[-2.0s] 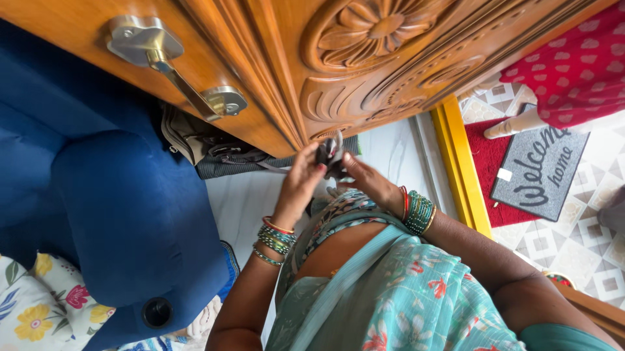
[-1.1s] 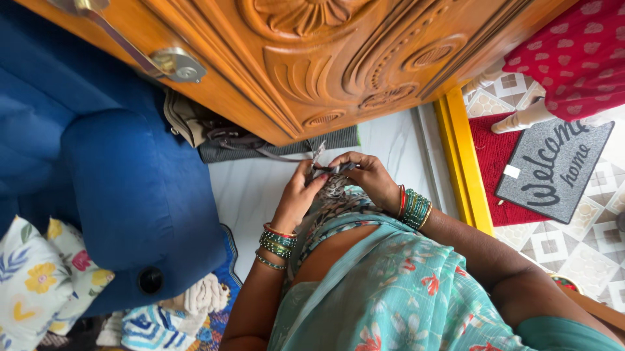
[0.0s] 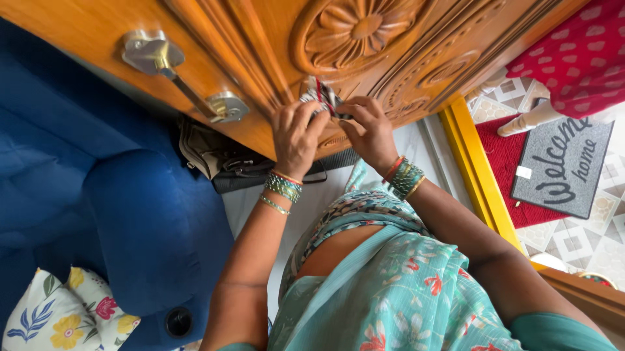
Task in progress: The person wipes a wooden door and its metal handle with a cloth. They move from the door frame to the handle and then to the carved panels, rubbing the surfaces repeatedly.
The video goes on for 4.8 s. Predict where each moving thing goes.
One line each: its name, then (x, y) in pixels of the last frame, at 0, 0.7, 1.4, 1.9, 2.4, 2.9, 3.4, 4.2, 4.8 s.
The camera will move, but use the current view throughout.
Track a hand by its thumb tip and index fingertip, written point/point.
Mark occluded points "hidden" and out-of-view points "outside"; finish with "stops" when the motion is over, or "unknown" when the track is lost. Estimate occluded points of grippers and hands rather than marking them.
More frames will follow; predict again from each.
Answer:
small black-and-white patterned cloth: (321, 98) (330, 79) (365, 69) (384, 63) (339, 77) (327, 79) (301, 83) (289, 67) (294, 20)
left hand: (322, 120)/(324, 114) (321, 99)/(322, 80) (354, 96)/(354, 83) (365, 96)/(371, 66) (332, 101)/(337, 79) (315, 99)/(319, 80) (297, 107)/(298, 81) (297, 95)/(289, 66) (308, 55)/(297, 20)
right hand: (343, 122)/(341, 107) (351, 101)/(333, 76) (385, 84)/(371, 64) (395, 80)/(386, 56) (360, 95)/(348, 74) (339, 104)/(330, 77) (312, 126)/(310, 81) (306, 105)/(298, 67) (320, 63)/(312, 22)

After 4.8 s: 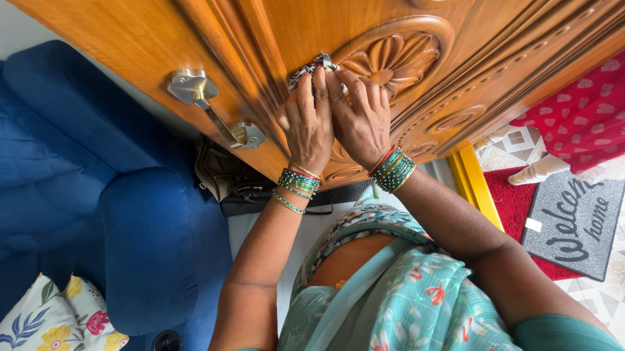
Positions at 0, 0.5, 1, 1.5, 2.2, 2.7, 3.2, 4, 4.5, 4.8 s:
small black-and-white patterned cloth: (314, 69) (355, 35) (415, 19) (446, 22) (442, 61) (415, 89) (387, 103) (330, 122) (309, 178) (286, 193)
left hand: (324, 99)/(317, 70) (359, 71)/(359, 35) (413, 54)/(421, 16) (440, 51)/(453, 16) (438, 84)/(445, 58) (416, 108)/(416, 86) (387, 121)/(386, 108) (331, 136)/(333, 119) (296, 169)/(290, 163) (271, 182)/(266, 174)
right hand: (333, 107)/(329, 73) (381, 61)/(377, 31) (436, 36)/(442, 11) (453, 41)/(465, 17) (449, 76)/(455, 61) (423, 100)/(425, 90) (396, 117)/(394, 106) (345, 132)/(341, 120) (314, 166)/(320, 170) (292, 187)/(287, 172)

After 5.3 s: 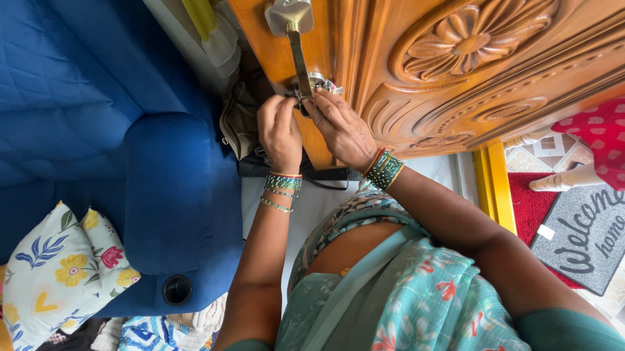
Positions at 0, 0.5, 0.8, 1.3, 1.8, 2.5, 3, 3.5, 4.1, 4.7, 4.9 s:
small black-and-white patterned cloth: (316, 94) (316, 97) (314, 95) (314, 100) (312, 92) (312, 97) (311, 96) (311, 95) (319, 129) (280, 89) (291, 99)
left hand: (291, 108)/(292, 97) (298, 117)/(297, 101) (300, 110)/(294, 100) (300, 112)/(295, 101) (296, 106)/(292, 96) (295, 107)/(290, 97) (292, 104)/(288, 95) (292, 102)/(290, 92) (307, 132)/(305, 126) (276, 109)/(274, 94) (283, 117)/(280, 101)
right hand: (324, 124)/(306, 102) (327, 127)/(307, 105) (330, 124)/(308, 102) (329, 125)/(308, 106) (327, 123)/(308, 101) (330, 123)/(306, 102) (329, 123)/(306, 101) (331, 121)/(309, 99) (336, 137)/(320, 121) (309, 123)/(286, 104) (320, 126)/(296, 108)

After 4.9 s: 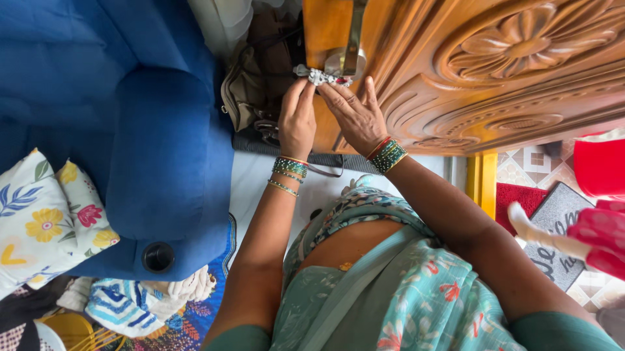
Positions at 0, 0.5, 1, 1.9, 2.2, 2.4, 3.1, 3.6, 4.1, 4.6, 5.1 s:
small black-and-white patterned cloth: (321, 78) (353, 102) (383, 60) (381, 78) (376, 86) (373, 92) (359, 118) (353, 180) (343, 115) (337, 107) (370, 144)
left hand: (310, 96)/(312, 79) (342, 128)/(349, 108) (371, 104)/(374, 77) (365, 106)/(368, 78) (361, 113)/(363, 87) (361, 114)/(360, 91) (349, 142)/(353, 123) (349, 194)/(345, 181) (326, 130)/(327, 127) (331, 123)/(333, 106) (372, 159)/(367, 137)
right hand: (345, 112)/(323, 89) (366, 121)/(355, 110) (394, 80)/(383, 78) (388, 95)/(377, 84) (382, 101)/(372, 92) (378, 106)/(369, 98) (363, 133)/(356, 129) (361, 182)/(354, 180) (352, 141)/(342, 126) (348, 123)/(339, 106) (373, 151)/(366, 144)

